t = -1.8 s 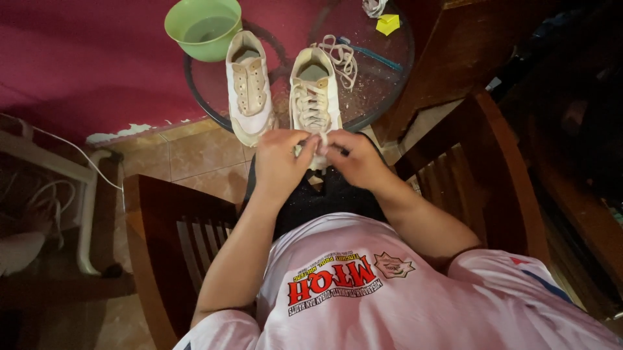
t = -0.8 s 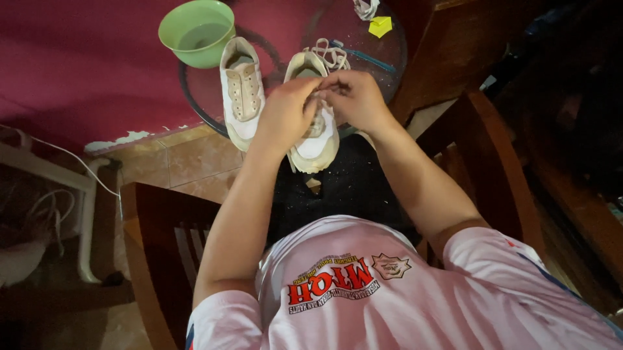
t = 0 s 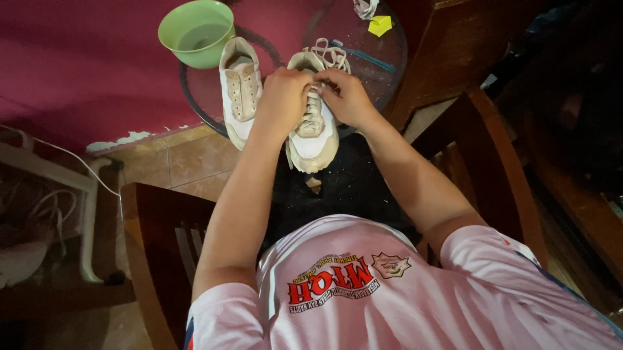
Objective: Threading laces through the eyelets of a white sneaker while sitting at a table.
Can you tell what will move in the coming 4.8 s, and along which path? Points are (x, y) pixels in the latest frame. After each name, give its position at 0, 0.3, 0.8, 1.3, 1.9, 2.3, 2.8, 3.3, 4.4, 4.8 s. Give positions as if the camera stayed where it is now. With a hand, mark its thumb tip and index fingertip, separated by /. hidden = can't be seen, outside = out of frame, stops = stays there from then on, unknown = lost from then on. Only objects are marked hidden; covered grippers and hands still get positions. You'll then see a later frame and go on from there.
threaded white shoelace: (312, 101) (311, 102) (313, 101) (312, 100) (315, 93) (323, 86) (309, 103) stops
left hand: (308, 87)/(309, 90) (303, 87)/(303, 89) (308, 87)/(312, 88) (305, 86)/(313, 87) (323, 115)/(321, 84) (324, 112)/(320, 81) (286, 100)/(298, 77) (303, 88)/(292, 95) (296, 121)/(304, 100) (296, 125)/(298, 112)
right hand: (320, 88)/(312, 76) (318, 88)/(313, 77) (322, 88)/(316, 75) (320, 91)/(315, 79) (337, 81)/(330, 78) (443, 42)/(437, 42) (339, 84)/(331, 64) (317, 90)/(318, 90) (329, 113)/(316, 105) (327, 114)/(316, 102)

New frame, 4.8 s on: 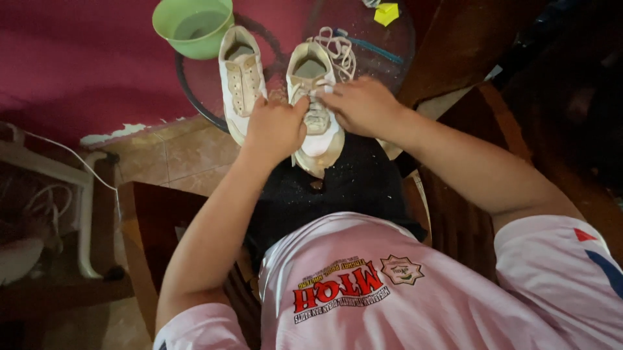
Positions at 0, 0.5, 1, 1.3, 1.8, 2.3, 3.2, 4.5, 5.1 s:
left hand: (300, 123)/(302, 109) (300, 121)/(307, 98) (301, 122)/(303, 115) (302, 121)/(309, 95) (299, 80)/(313, 77) (292, 74)/(295, 88) (297, 77)/(295, 80) (299, 76)/(297, 85) (310, 95)/(305, 77)
right hand: (332, 112)/(320, 100) (335, 107)/(316, 85) (333, 101)/(313, 84) (337, 103)/(315, 92) (310, 77)/(299, 72) (324, 76)/(330, 84) (318, 76)/(336, 73) (326, 75)/(325, 79) (317, 95)/(317, 82)

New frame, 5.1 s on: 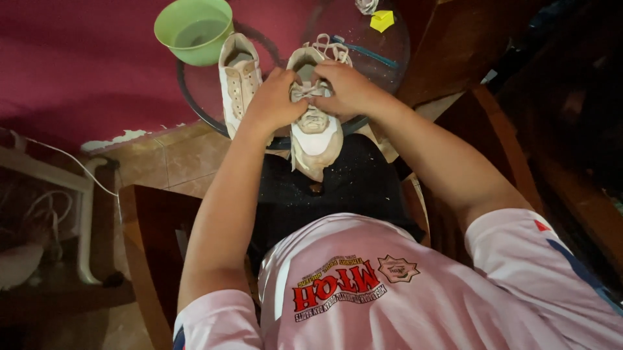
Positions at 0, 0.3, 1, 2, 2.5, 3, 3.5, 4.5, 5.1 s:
left hand: (306, 101)/(301, 83) (304, 101)/(298, 85) (293, 108)/(296, 90) (306, 136)/(311, 122) (302, 136)/(301, 129) (302, 136)/(308, 110) (303, 130)/(305, 103) (302, 81)/(291, 94) (295, 92)/(289, 84)
right hand: (313, 101)/(313, 88) (310, 105)/(313, 89) (333, 91)/(327, 75) (331, 128)/(322, 123) (331, 129)/(324, 122) (336, 125)/(323, 115) (334, 123)/(321, 108) (310, 81)/(327, 83) (324, 84)/(325, 63)

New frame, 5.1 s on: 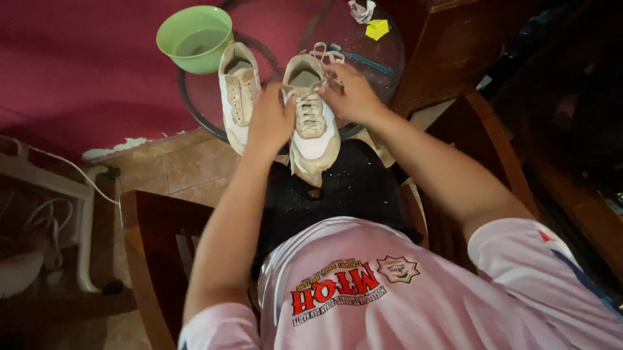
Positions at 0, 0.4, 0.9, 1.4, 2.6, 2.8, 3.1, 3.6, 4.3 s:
threaded white shoelace: (308, 104) (308, 104) (310, 104) (314, 117) (305, 104) (308, 107) (312, 92) (305, 91) (303, 92)
left hand: (292, 96)/(286, 90) (289, 132)/(287, 116) (291, 128)/(295, 119) (337, 83)/(334, 90) (289, 84)/(297, 92) (297, 88)/(298, 86) (313, 90)/(306, 78) (294, 81)/(299, 81) (249, 114)/(256, 109)
right hand: (320, 89)/(321, 69) (339, 106)/(338, 101) (372, 119)/(348, 103) (335, 130)/(328, 128) (309, 90)/(307, 96) (307, 97)/(310, 101) (304, 80)/(306, 85) (303, 74)/(305, 83) (349, 78)/(342, 82)

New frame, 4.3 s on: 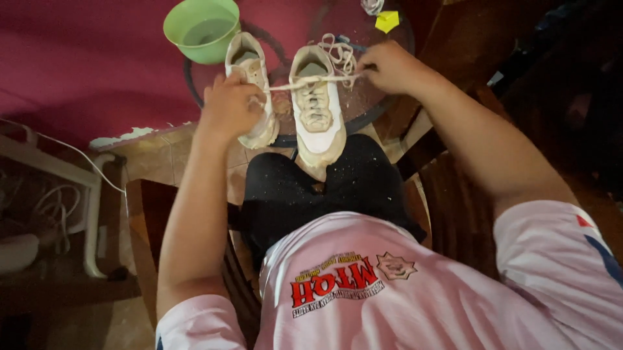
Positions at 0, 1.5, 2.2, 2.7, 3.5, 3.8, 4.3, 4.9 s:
left hand: (259, 106)/(266, 101) (296, 85)/(299, 94) (302, 73)/(302, 64) (307, 77)/(297, 66) (304, 78)/(308, 72) (310, 81)/(305, 80) (300, 89)/(296, 89) (303, 94)/(302, 88)
right hand: (361, 71)/(354, 75) (343, 83)/(336, 84) (316, 76)/(312, 66) (307, 74)/(306, 68) (318, 68)/(323, 80) (318, 72)/(312, 86) (318, 70)/(314, 75) (342, 73)/(339, 59)

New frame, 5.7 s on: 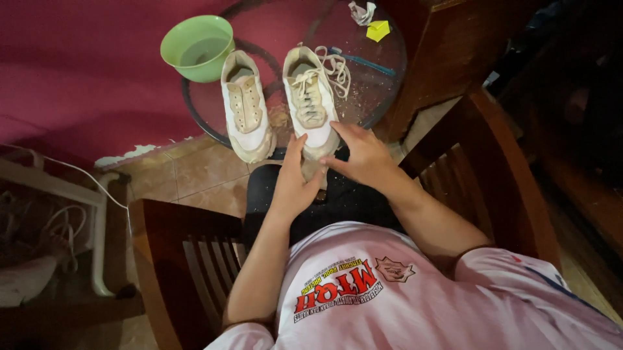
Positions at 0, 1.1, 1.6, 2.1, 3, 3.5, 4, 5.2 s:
white sneaker with laces: (311, 103) (316, 82) (318, 78) (315, 71) (318, 82) (313, 79) (309, 46) (300, 58)
loose white shoelace: (336, 71) (336, 71) (337, 54) (283, 43) (279, 162) (322, 128) (322, 137) (344, 129)
left hand: (323, 168)/(305, 135) (340, 137)/(322, 111) (341, 129)/(325, 105) (342, 122)/(320, 90) (209, 172)/(201, 168) (323, 143)/(301, 117) (328, 125)/(316, 109) (309, 95)/(293, 69)
right hand: (321, 160)/(330, 122) (358, 75)/(345, 59) (343, 34)/(344, 40) outside (326, 57)/(296, 53) (323, 58)/(321, 50) (323, 25)/(316, 14) (324, 70)/(309, 57)

